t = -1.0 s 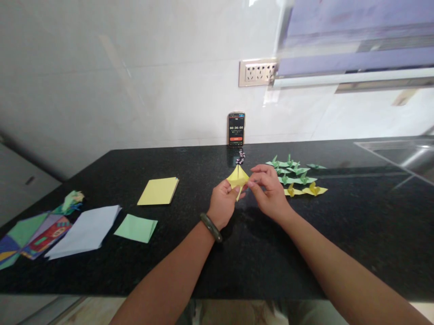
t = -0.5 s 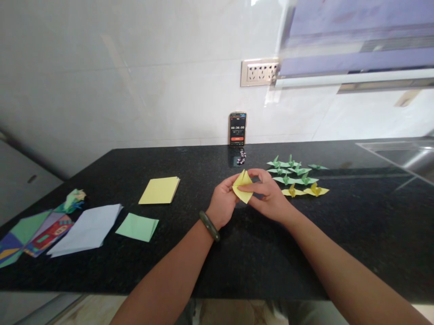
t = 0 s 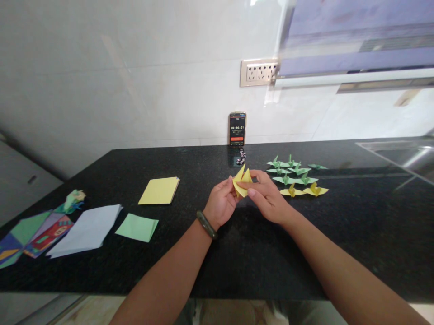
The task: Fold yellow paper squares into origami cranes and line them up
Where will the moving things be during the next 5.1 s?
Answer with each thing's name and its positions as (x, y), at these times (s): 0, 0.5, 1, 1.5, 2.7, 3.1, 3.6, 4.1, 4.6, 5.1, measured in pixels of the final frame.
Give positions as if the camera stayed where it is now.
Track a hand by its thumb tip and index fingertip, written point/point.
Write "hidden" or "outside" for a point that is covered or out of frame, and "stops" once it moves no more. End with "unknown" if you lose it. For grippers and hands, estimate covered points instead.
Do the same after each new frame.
partly folded yellow origami paper: (241, 181) (241, 184) (246, 189) (247, 192) (240, 188) (239, 188) (239, 188) (241, 190) stops
left hand: (234, 177)/(242, 178) (239, 180)/(247, 180) (243, 183)/(249, 184) (248, 187)/(252, 189) (241, 183)/(242, 191) (242, 185)/(243, 188) (235, 183)/(238, 189) (242, 183)/(245, 188) (237, 181)/(242, 181) (239, 183)/(242, 184)
right hand: (247, 191)/(236, 187) (242, 193)/(237, 194) (247, 182)/(248, 180) (248, 181)/(247, 186) (244, 185)/(244, 187) (243, 184)/(244, 186) (244, 197)/(239, 186) (242, 186)/(240, 185) (240, 187)/(242, 189) (241, 186)/(244, 191)

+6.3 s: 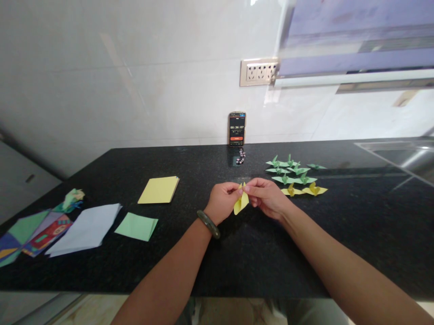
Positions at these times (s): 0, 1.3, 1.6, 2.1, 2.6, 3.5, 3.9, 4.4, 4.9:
partly folded yellow origami paper: (241, 200) (244, 202) (244, 202) (244, 207) (241, 198) (240, 186) (243, 181) (240, 186) (241, 182)
left hand: (244, 190)/(246, 194) (254, 198)/(251, 197) (254, 197)/(250, 196) (251, 196)/(249, 198) (249, 190)/(245, 191) (235, 182)/(234, 184) (239, 186)/(239, 187) (238, 180)/(242, 192) (242, 182)/(241, 195)
right hand: (244, 189)/(248, 190) (244, 190)/(251, 192) (243, 190)/(249, 191) (239, 192)/(244, 193) (243, 183)/(246, 188) (250, 175)/(245, 188) (245, 184)/(244, 183) stops

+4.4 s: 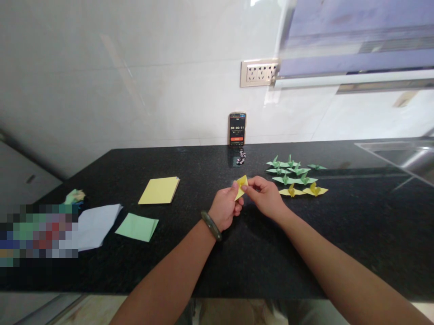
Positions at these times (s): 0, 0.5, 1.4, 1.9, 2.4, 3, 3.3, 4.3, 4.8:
left hand: (238, 180)/(242, 193) (242, 183)/(242, 196) (246, 186)/(244, 204) (245, 186)/(243, 203) (248, 188)/(240, 175) (243, 183)/(244, 182) (245, 184)/(244, 184) (249, 188)/(246, 188) (248, 188)/(246, 189)
right hand: (243, 186)/(242, 188) (244, 184)/(241, 189) (244, 184)/(243, 187) (246, 183)/(243, 182) (248, 181)/(245, 179) (245, 183)/(244, 182) (246, 182)/(242, 181) (248, 180)/(245, 184) (248, 181)/(245, 185)

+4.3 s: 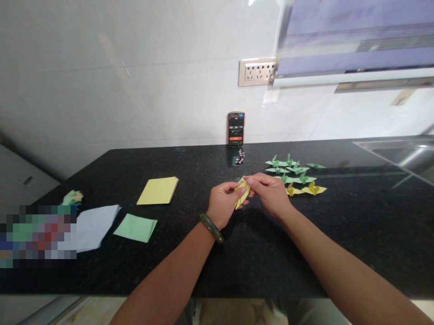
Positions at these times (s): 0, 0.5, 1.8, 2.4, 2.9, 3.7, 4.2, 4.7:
partly folded yellow origami paper: (242, 192) (242, 192) (241, 191) (242, 190) (241, 192) (242, 191) (241, 187) (239, 183)
left hand: (248, 188)/(245, 187) (247, 187)/(245, 189) (244, 184)/(246, 187) (245, 185)/(247, 188) (247, 185)/(245, 189) (247, 189)/(246, 189) (244, 189)/(238, 178) (241, 186)/(235, 179)
right hand: (247, 180)/(244, 183) (247, 181)/(244, 184) (246, 180)/(242, 183) (246, 179)/(244, 183) (243, 185)/(242, 186) (243, 184)/(245, 191) (243, 187)/(243, 190) (243, 189)/(236, 190)

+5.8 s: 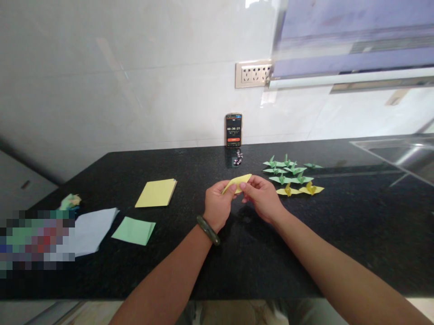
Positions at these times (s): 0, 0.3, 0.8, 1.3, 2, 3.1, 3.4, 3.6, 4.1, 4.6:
partly folded yellow origami paper: (237, 182) (238, 184) (238, 184) (239, 183) (238, 186) (237, 189) (235, 191) (232, 190) (234, 184) (234, 181)
left hand: (238, 184)/(239, 183) (239, 185)/(240, 185) (234, 184)/(235, 185) (235, 180)/(235, 184) (237, 184)/(233, 180) (230, 176)/(239, 181) (233, 179)/(236, 183) (227, 177)/(230, 181) (228, 178)/(226, 181) (218, 171)/(227, 176)
right hand: (239, 185)/(241, 183) (241, 183)/(247, 190) (234, 190)/(239, 193) (236, 187)/(243, 195) (241, 186)/(243, 190) (233, 195)/(237, 205) (232, 195)/(234, 205) (231, 195)/(233, 204) (242, 183)/(243, 190) (243, 182)/(247, 189)

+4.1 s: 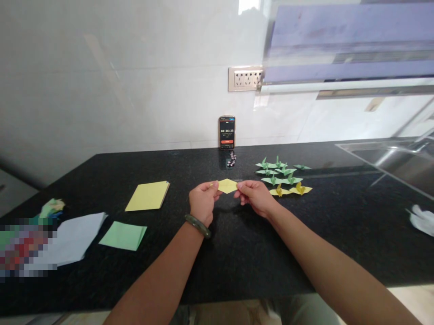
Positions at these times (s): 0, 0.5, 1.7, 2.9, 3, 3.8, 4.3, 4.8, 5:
left hand: (221, 180)/(219, 183) (211, 173)/(220, 178) (225, 181)/(229, 185) (227, 182)/(231, 186) (227, 182)/(231, 187) (232, 185)/(228, 181) (234, 188)/(232, 186) (226, 181)/(230, 188) (230, 185)/(229, 185)
right hand: (235, 184)/(236, 192) (236, 184)/(240, 190) (231, 194)/(229, 192) (233, 190)/(232, 193) (233, 190)/(232, 193) (231, 190)/(238, 173) (230, 192)/(235, 191) (232, 189)/(233, 190) (229, 191)/(229, 190)

